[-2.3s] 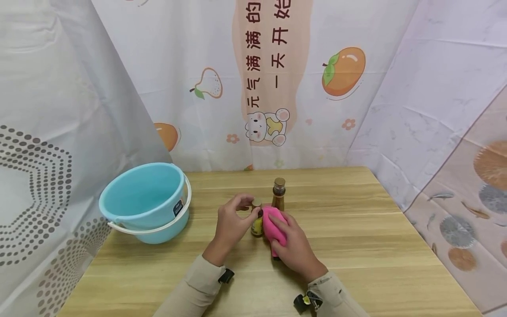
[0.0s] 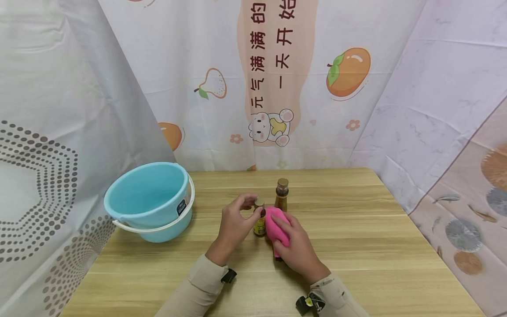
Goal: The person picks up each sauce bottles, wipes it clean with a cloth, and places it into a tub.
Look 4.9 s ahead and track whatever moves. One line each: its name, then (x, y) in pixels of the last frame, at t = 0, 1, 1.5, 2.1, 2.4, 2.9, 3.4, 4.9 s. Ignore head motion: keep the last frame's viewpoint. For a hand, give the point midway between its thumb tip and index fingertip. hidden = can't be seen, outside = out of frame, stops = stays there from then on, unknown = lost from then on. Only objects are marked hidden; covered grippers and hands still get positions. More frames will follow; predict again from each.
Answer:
right hand: (272, 230) (268, 240) (272, 234) (269, 231) (274, 231) stops

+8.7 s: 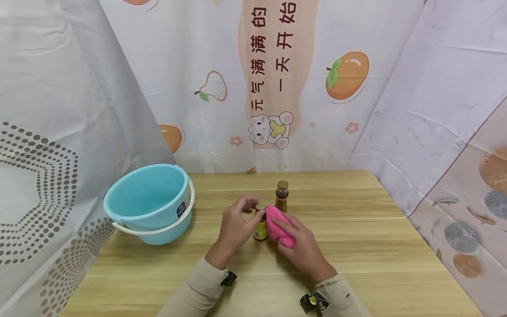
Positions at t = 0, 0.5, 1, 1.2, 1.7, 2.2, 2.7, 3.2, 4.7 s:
small sauce bottle with yellow label: (260, 226) (259, 227) (258, 226) (258, 226) (260, 226) (260, 226) (260, 226) (259, 226) (194, 167)
left hand: (259, 207) (259, 208) (259, 207) (259, 207) (259, 207) (259, 208) (259, 207) (259, 208) (184, 138)

